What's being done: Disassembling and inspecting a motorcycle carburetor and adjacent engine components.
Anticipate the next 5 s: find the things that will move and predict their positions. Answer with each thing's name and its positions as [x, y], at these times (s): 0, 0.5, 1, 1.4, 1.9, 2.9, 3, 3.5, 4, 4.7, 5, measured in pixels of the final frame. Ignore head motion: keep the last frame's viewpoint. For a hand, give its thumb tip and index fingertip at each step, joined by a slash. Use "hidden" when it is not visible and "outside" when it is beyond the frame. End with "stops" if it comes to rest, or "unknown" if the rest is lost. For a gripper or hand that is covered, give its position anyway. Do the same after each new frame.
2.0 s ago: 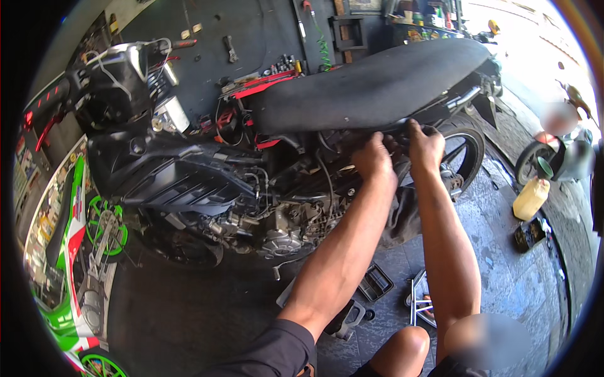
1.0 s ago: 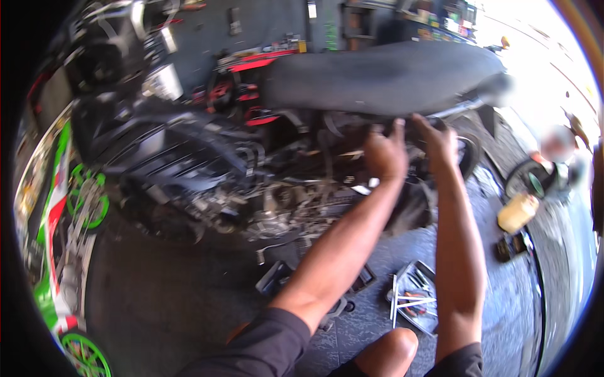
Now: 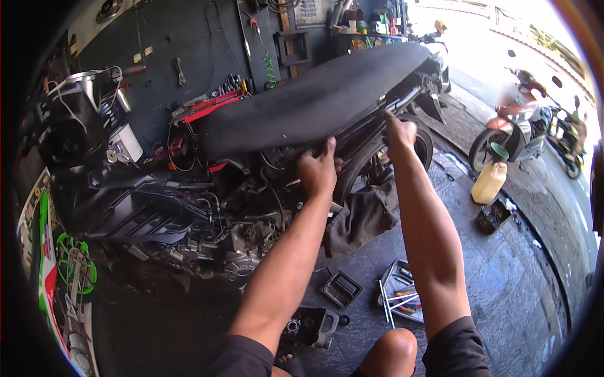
left hand: [326, 142]/[322, 158] [231, 307]/[231, 310] [227, 363]/[232, 366] [236, 321]/[235, 325] [213, 354]/[211, 358] outside outside outside [217, 360]/[222, 363] [280, 354]/[275, 344] [259, 332]/[256, 326]
right hand: [377, 107]/[377, 119] [374, 76]/[385, 93] [386, 116]/[386, 124] [366, 327]/[367, 322] [348, 320]/[348, 314] [355, 292]/[357, 286] [323, 323]/[325, 313] [316, 343]/[318, 332] outside outside/[349, 368] outside

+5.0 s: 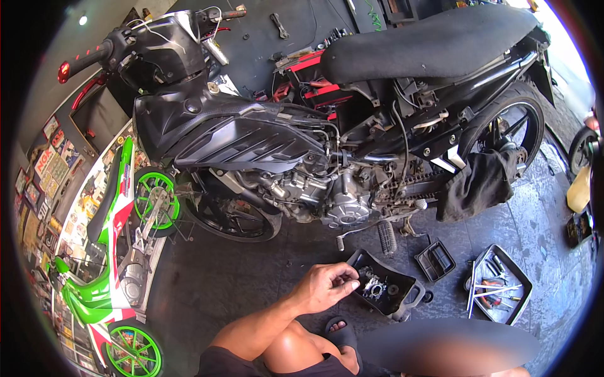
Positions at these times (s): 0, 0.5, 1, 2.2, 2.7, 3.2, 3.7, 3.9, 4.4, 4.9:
throttle cable with bent metal guide: [338, 139] [338, 139] [338, 139] [338, 139] [338, 139] [338, 139] [338, 139] [338, 139] [335, 147] [333, 154]
black and red throttle grip: [232, 14] [232, 14] [232, 14] [270, 8] [282, 8] [284, 3] hidden hidden hidden hidden
left hand: [356, 284]/[354, 277] [309, 132]/[308, 129] [290, 20]/[286, 22] [261, 18]/[254, 14] [277, 18]/[265, 12] [288, 33]/[280, 23] [327, 137]/[323, 127] [330, 135]/[327, 127] [327, 146]/[333, 137] [332, 181]/[332, 175]
right hand: [418, 375]/[421, 360] [396, 337]/[385, 305] [382, 21]/[385, 18] [384, 36]/[391, 35] [383, 38]/[391, 35] [305, 20]/outside [287, 10]/[286, 8] [285, 9]/[283, 9] [283, 9]/[281, 4] [287, 10]/[285, 10]

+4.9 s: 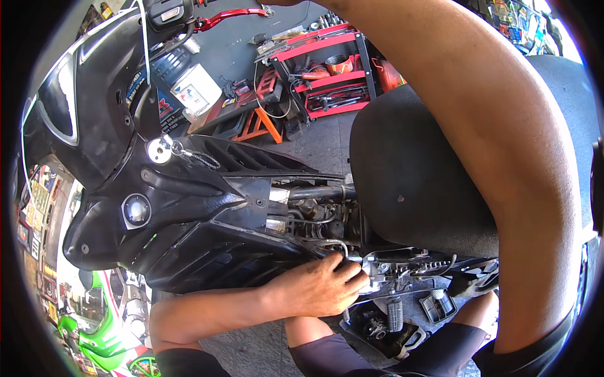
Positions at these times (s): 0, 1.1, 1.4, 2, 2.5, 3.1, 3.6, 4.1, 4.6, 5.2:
throttle cable with bent metal guide: [345, 254] [349, 248] [352, 247] [369, 259] [365, 268] [358, 278] [341, 248] [350, 249] [347, 249] [345, 249]
left hand: [344, 298]/[345, 286] [359, 300]/[349, 290] [360, 297]/[353, 288] [354, 270]/[364, 257] [358, 276]/[360, 265] [352, 278]/[353, 264] [345, 288]/[345, 277] [351, 291]/[343, 283] stops
right hand: outside outside outside [376, 281]/[384, 265] [364, 278]/[364, 276] [367, 287]/[365, 285] [344, 68]/[334, 42] outside outside outside

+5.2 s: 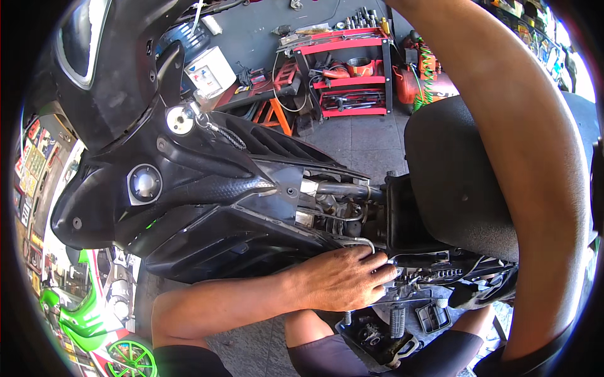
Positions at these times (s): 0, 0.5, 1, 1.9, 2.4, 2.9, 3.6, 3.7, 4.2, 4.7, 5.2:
metal carburetor (throttle body): [370, 334] [370, 334] [370, 334] [370, 334] [370, 334] [370, 334] [370, 334] [370, 334] [369, 330] [345, 355] [291, 338]
throttle cable with bent metal guide: [373, 250] [373, 249] [378, 249] [394, 267] [388, 271] [391, 272] [380, 258] [379, 257] [358, 267] [355, 258] [351, 295]
left hand: [377, 295]/[365, 287] [376, 295]/[365, 286] [377, 293]/[373, 285] [380, 272]/[397, 260] [387, 276]/[376, 262] [393, 278]/[381, 264] [346, 332]/[350, 329] [355, 333]/[355, 332] [377, 333]/[361, 324] [345, 364]/[341, 337] [299, 347]/[271, 302]
right hand: outside outside outside [391, 271]/[389, 264] [379, 282]/[381, 281] [389, 305]/[389, 307] [376, 274]/[378, 268] [377, 274]/[380, 265] [371, 295]/[367, 280] [363, 278]/[364, 272] [351, 304]/[348, 301]

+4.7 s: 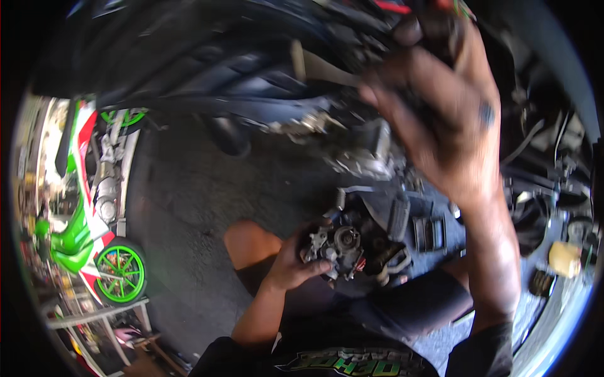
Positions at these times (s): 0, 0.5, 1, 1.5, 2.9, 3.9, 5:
metal carburetor (throttle body): [334, 251] [261, 181] [277, 178] [281, 181] [345, 166] [368, 116] [407, 42]
throttle cable with bent metal guide: [377, 64] [367, 119] [380, 111] [378, 115] [396, 102] [406, 41] outside
left hand: [333, 264]/[332, 227] [272, 206]/[245, 130] [311, 200]/[257, 132] [308, 205]/[255, 126] [378, 134]/[357, 126] [384, 17]/[404, 48] outside/[392, 4]
right hand: [385, 103]/[389, 86] [364, 137]/[361, 127] [383, 133]/[378, 112] [376, 138]/[374, 112] [411, 94]/[385, 99] [428, 91]/[421, 45] [418, 137]/outside

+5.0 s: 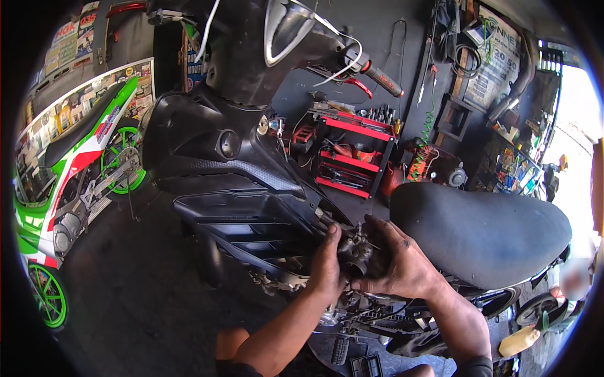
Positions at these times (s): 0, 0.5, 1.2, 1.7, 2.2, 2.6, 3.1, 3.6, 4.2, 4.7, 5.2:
metal carburetor (throttle body): [357, 253] [346, 273] [339, 274] [328, 268] [329, 270] [328, 270] [328, 268] [323, 265] [329, 265] stops
throttle cable with bent metal guide: [345, 224] [346, 240] [340, 239] [324, 233] [328, 233] [331, 233] [334, 232] [327, 226] [333, 228] [331, 227] [334, 231]
black and red throttle grip: [383, 80] [383, 80] [383, 80] [383, 80] [396, 81] [393, 83] [395, 76] [388, 77] [397, 80] [394, 75] [392, 85]
left hand: [333, 224]/[355, 224] [343, 244]/[346, 244] [331, 317]/[322, 239] [324, 299]/[321, 230] [323, 303]/[328, 236] [320, 302]/[329, 234] [320, 299]/[331, 235] [315, 296]/[324, 231] [316, 300]/[326, 234] [318, 297]/[328, 231] [318, 303]/[329, 236]
right hand: [356, 288]/[374, 214] [339, 297]/[367, 240] [316, 298]/[364, 246] [378, 190]/[395, 159] [371, 87]/[374, 78] [377, 85]/[377, 76] [374, 73]/[381, 70] [371, 79]/[388, 58] [370, 76]/[372, 77] [375, 68]/[385, 62] [375, 88]/[374, 86]

